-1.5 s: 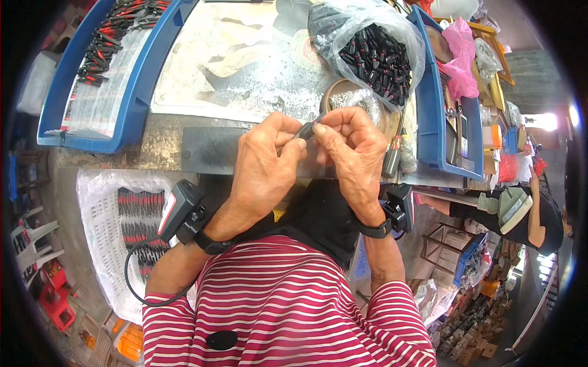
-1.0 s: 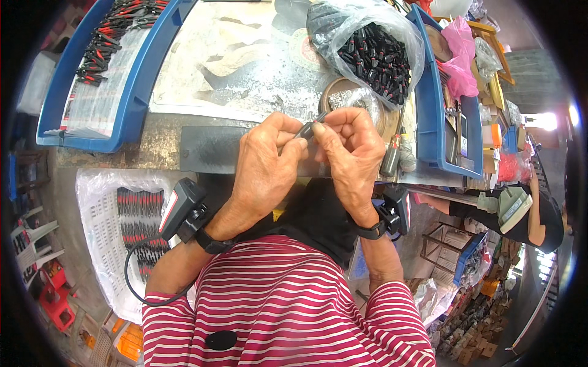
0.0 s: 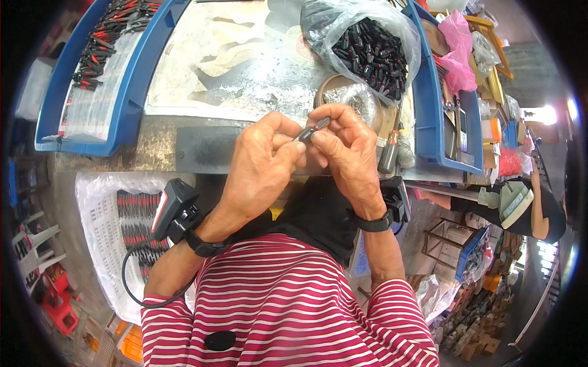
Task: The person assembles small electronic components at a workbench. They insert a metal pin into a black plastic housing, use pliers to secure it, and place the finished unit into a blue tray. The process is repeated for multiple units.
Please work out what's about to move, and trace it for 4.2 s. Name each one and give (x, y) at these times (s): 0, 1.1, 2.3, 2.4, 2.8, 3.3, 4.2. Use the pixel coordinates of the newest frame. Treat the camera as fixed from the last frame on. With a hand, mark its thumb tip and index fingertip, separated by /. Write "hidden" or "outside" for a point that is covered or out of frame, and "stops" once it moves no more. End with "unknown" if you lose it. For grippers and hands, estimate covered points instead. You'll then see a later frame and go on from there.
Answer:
black and red drawing compass with black cap: (303, 136) (305, 145) (294, 153) (294, 155) (283, 163) (286, 165) (295, 162)
left hand: (299, 146)/(301, 142) (303, 149)/(301, 145) (305, 143)/(298, 149) (303, 144)/(296, 151) (298, 143)/(292, 155) (300, 144)/(296, 157) (305, 146)/(298, 154)
right hand: (311, 132)/(312, 116) (323, 125)/(313, 130) (313, 130)/(307, 134) (311, 131)/(305, 135) (310, 131)/(304, 135) (315, 135)/(310, 141) (317, 139)/(305, 143)

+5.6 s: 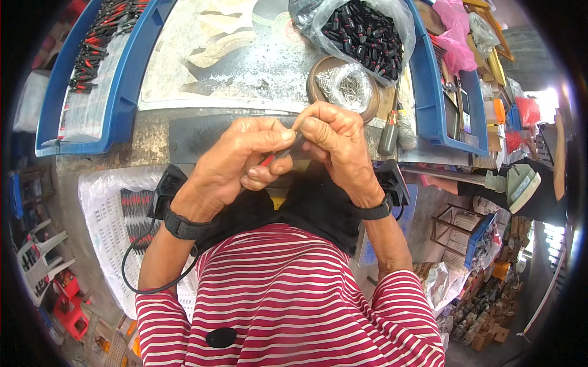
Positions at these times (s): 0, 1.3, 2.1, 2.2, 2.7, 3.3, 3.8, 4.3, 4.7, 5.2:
black and red drawing compass with black cap: (278, 154) (280, 154) (278, 157) (278, 156) (282, 160) (282, 163) (280, 164) (281, 163) (291, 161) (297, 156)
left hand: (289, 131)/(281, 145) (282, 132)/(283, 146) (287, 134)/(283, 149) (288, 134)/(285, 148) (293, 137)/(289, 152) (293, 141)/(290, 154) (292, 140)/(287, 155) (293, 141)/(289, 156) (299, 148)/(296, 156) (294, 165)/(296, 156)
right hand: (302, 119)/(294, 128) (301, 125)/(295, 132) (299, 127)/(294, 136) (300, 127)/(294, 135) (306, 128)/(297, 138) (306, 131)/(298, 140) (302, 134)/(295, 143) (305, 134)/(299, 139) (309, 138)/(301, 140) (317, 148)/(308, 143)

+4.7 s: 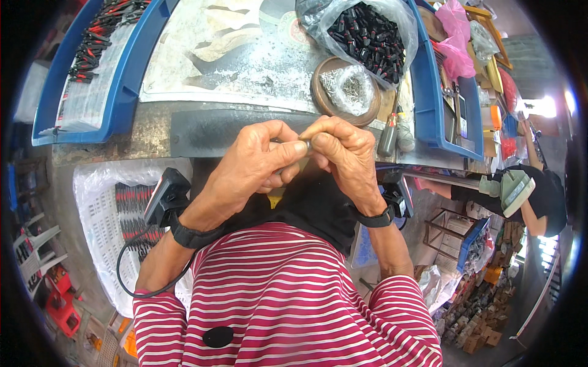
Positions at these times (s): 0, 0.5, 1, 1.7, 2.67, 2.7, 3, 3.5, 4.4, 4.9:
black and red drawing compass with black cap: (294, 158) (299, 154) (306, 156) (307, 154) (304, 151) (305, 151) (300, 147) (291, 140) (291, 149) (292, 154)
left hand: (303, 145)/(299, 153) (297, 162)/(298, 153) (301, 162)/(304, 157) (300, 160)/(301, 163) (309, 147)/(299, 157) (309, 146)/(299, 156) (299, 148)/(296, 151) (285, 148)/(288, 143) (285, 158)/(286, 153) (287, 163)/(289, 162)
right hand: (313, 136)/(304, 138) (320, 147)/(311, 141) (327, 146)/(316, 144) (323, 141)/(314, 143) (317, 137)/(308, 142) (316, 136)/(308, 142) (314, 133)/(303, 136) (315, 139)/(303, 122) (304, 155)/(295, 141) (302, 156)/(296, 144)

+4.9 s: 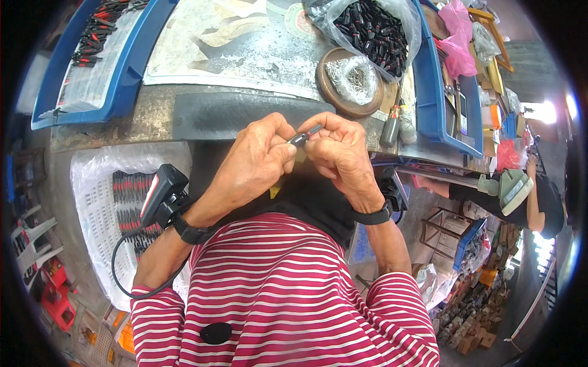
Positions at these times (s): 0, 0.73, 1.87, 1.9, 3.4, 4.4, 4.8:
black and red drawing compass with black cap: (296, 139) (289, 145) (294, 148) (294, 148) (296, 106) (302, 110) (302, 109)
left hand: (290, 149)/(292, 147) (301, 125)/(295, 136) (307, 126)/(297, 139) (307, 127)/(298, 139) (295, 112)/(290, 108) (299, 116)/(297, 112) (296, 116)/(294, 108)
right hand: (307, 142)/(300, 131) (317, 117)/(303, 123) (319, 115)/(309, 127) (320, 115)/(309, 127) (364, 84)/(359, 84) (318, 108)/(317, 100) (318, 109)/(321, 104)

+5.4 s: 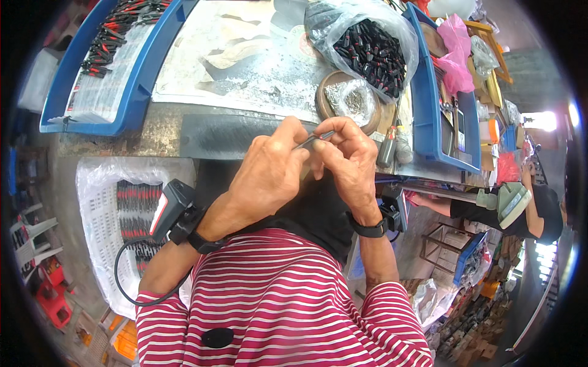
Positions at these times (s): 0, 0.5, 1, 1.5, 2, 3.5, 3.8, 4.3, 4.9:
black and red drawing compass with black cap: (304, 143) (308, 147) (307, 150) (300, 147) (283, 135) (246, 51) (245, 11) (240, 7) (235, 5)
left hand: (300, 148)/(298, 140) (307, 149)/(302, 151) (308, 146)/(298, 155) (292, 152)/(294, 145) (287, 145)/(283, 131) (239, 40)/(253, 18) outside (161, 13)/(165, 0) (162, 16)/outside
right hand: (313, 143)/(314, 128) (321, 135)/(309, 134) (319, 135)/(307, 140) (319, 129)/(306, 131) (294, 131)/(294, 129) (266, 53)/(265, 37) (280, 17)/(284, 10) (266, 11)/(267, 6) (262, 8)/(262, 1)

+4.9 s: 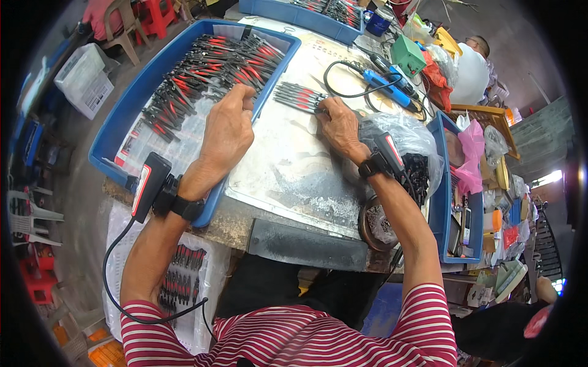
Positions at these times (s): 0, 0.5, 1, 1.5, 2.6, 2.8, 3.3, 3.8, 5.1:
left hand: (244, 111)/(250, 93) (245, 111)/(252, 94) (241, 108)/(248, 97) (241, 111)/(248, 103) (230, 108)/(239, 101) (227, 107)/(236, 99) (220, 105)/(230, 95) stops
right hand: (321, 115)/(322, 107) (321, 114)/(321, 107) (322, 115)/(326, 105) (322, 116)/(328, 110) (370, 141)/(378, 133) (412, 187)/(419, 180) (453, 214)/(455, 208) (445, 198)/(445, 191) (442, 202)/(440, 195)

